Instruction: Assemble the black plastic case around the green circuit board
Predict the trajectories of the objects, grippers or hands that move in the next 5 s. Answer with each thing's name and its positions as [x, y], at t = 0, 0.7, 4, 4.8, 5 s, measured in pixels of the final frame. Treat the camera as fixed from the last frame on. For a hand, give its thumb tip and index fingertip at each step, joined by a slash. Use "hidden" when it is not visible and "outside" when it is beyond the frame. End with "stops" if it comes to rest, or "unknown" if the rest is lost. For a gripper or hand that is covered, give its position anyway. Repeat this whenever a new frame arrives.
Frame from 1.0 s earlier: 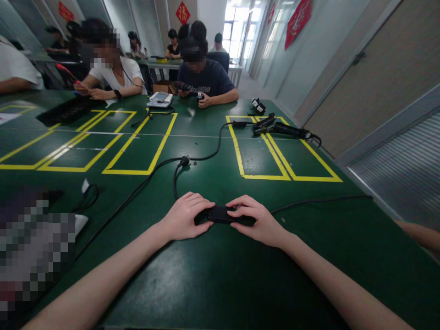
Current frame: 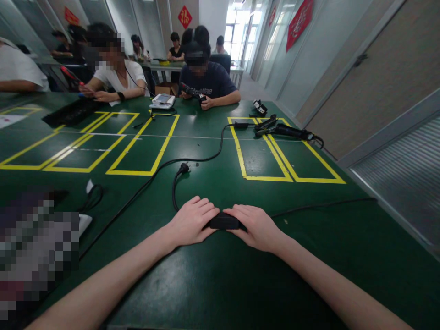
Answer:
green circuit board with black power cord: hidden hidden [305, 175] [306, 177] [265, 184]
black plastic case top half: [223, 220] [223, 220] [320, 178] [278, 190] [264, 194]
black plastic case bottom half: [223, 226] [223, 227] [308, 182] [295, 179] [253, 188]
left hand: [218, 226]/[216, 218] [221, 228]/[225, 214] [213, 222]/[220, 214] stops
right hand: [226, 228]/[223, 217] [226, 228]/[221, 216] [310, 178]/[324, 171] [296, 182]/[301, 175] [263, 191]/[264, 181]

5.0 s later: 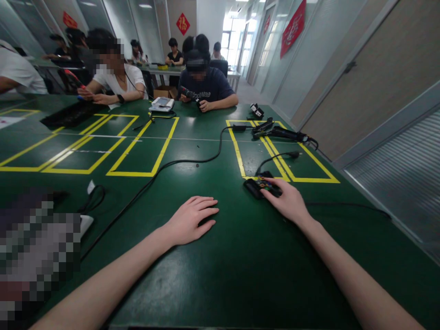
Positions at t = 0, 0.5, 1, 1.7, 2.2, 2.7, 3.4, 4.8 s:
green circuit board with black power cord: [263, 184] [224, 223] [222, 222] [221, 219] [220, 227] [220, 221] [221, 220] hidden
black plastic case top half: [263, 193] [223, 205] [221, 200] [218, 202] [218, 202] [218, 202] [217, 201] [221, 215]
black plastic case bottom half: [252, 188] [226, 248] [226, 247] [223, 231] [223, 231] [223, 231] [223, 231] [222, 224]
left hand: [214, 221]/[221, 213] [220, 238]/[223, 213] [217, 243]/[222, 211] [204, 215]/[208, 213] [200, 222]/[195, 225] [205, 215]/[198, 221] [208, 207]/[212, 191] [209, 221]/[217, 210]
right hand: [262, 190]/[262, 181] [231, 229]/[222, 221] [229, 236]/[219, 211] [236, 220]/[236, 218] [236, 224]/[235, 224] [235, 213]/[237, 221] [234, 211]/[226, 195] [230, 223]/[226, 213]

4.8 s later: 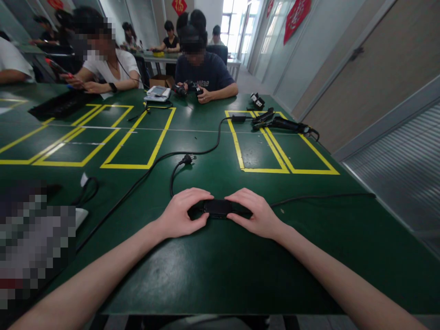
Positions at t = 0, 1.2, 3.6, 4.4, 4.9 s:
black plastic case top half: [218, 206] [218, 210] [317, 170] hidden hidden
black plastic case bottom half: [218, 215] hidden [315, 179] hidden hidden
left hand: [206, 213]/[214, 202] [211, 217]/[214, 208] [206, 198]/[208, 202] [206, 200]/[205, 206] [207, 201]/[206, 207]
right hand: [227, 214]/[223, 204] [194, 244]/[224, 242] [308, 173]/[324, 175] unknown

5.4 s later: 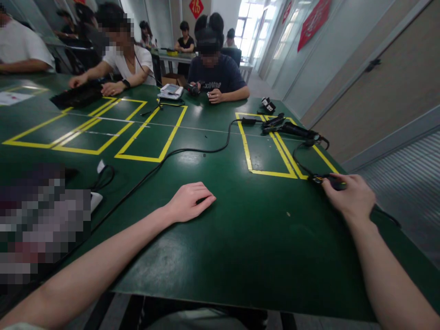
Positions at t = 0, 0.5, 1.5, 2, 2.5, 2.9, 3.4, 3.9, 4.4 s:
green circuit board with black power cord: [323, 181] [333, 179] [237, 210] [230, 226] [229, 227] [229, 228] [230, 218] [229, 217] [227, 213]
black plastic case top half: hidden hidden [212, 215] [216, 200] [226, 205] [229, 202] [229, 201] [227, 199] [222, 196]
black plastic case bottom half: hidden [232, 253] [232, 253] [232, 253] [232, 253] [232, 255] [220, 228] [223, 229] [224, 215]
left hand: [215, 198]/[212, 204] [215, 198]/[214, 204] [219, 225]/[222, 206] [216, 201]/[211, 203] [221, 237]/[231, 207] [230, 254]/[241, 203] [221, 235]/[228, 200] [223, 242]/[228, 200] [213, 213]/[216, 200]
right hand: [331, 176]/[334, 175] [335, 175]/[344, 171] [238, 216]/[231, 205] [233, 238]/[224, 220] [231, 236]/[221, 221] [230, 232]/[222, 224] [232, 222]/[223, 214] [230, 219]/[221, 213] [235, 218]/[228, 202]

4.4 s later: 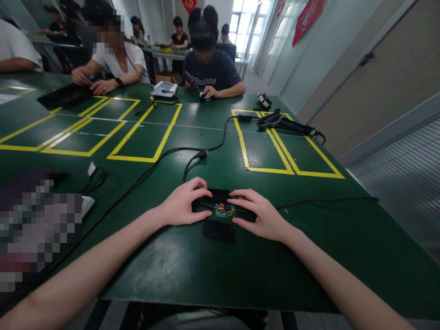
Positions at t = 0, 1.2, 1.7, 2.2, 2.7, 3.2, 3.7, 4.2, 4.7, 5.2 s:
green circuit board with black power cord: [225, 212] [218, 202] [218, 208] [219, 208] [221, 210] stops
black plastic case top half: [219, 195] [220, 188] [220, 188] [220, 188] [220, 188] [223, 187] [222, 188] [221, 200] [225, 206] [225, 207]
left hand: [210, 212]/[212, 199] [200, 202]/[198, 203] [201, 202]/[198, 205] [203, 205]/[199, 207] [206, 207]/[207, 210] [217, 219]/[219, 182] [215, 219]/[222, 194] [217, 228]/[219, 209] [218, 226]/[233, 203] [216, 223]/[229, 197]
right hand: [233, 217]/[225, 201] [226, 227]/[221, 212] [241, 209]/[237, 211] [239, 208]/[232, 206] [236, 206]/[234, 213] [234, 205]/[228, 194] [232, 212]/[224, 201] [231, 213]/[225, 207] [233, 207]/[229, 201] [236, 210]/[232, 203]

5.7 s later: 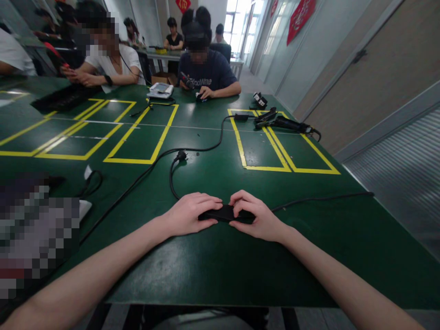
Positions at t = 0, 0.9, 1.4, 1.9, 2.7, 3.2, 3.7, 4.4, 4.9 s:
black plastic case top half: [223, 212] [223, 212] [222, 211] [213, 208] [219, 203] [327, 141] [316, 166] [317, 166] hidden
black plastic case bottom half: [223, 219] [222, 220] [220, 220] [208, 215] [218, 212] [318, 147] [314, 171] [312, 178] hidden
left hand: [216, 221]/[223, 211] [219, 219]/[224, 211] [220, 223]/[225, 200] [219, 221]/[226, 198] [212, 217]/[221, 191] [205, 202]/[216, 187] [205, 203]/[214, 193] [206, 203]/[212, 196] [207, 204]/[211, 199]
right hand: [231, 221]/[237, 220] [236, 207]/[262, 216] [260, 196]/[284, 212] [199, 246]/[229, 240] [224, 215]/[219, 202] [320, 148]/[325, 148] [305, 168]/[313, 169] [318, 166]/[319, 165] [304, 170]/[312, 169]

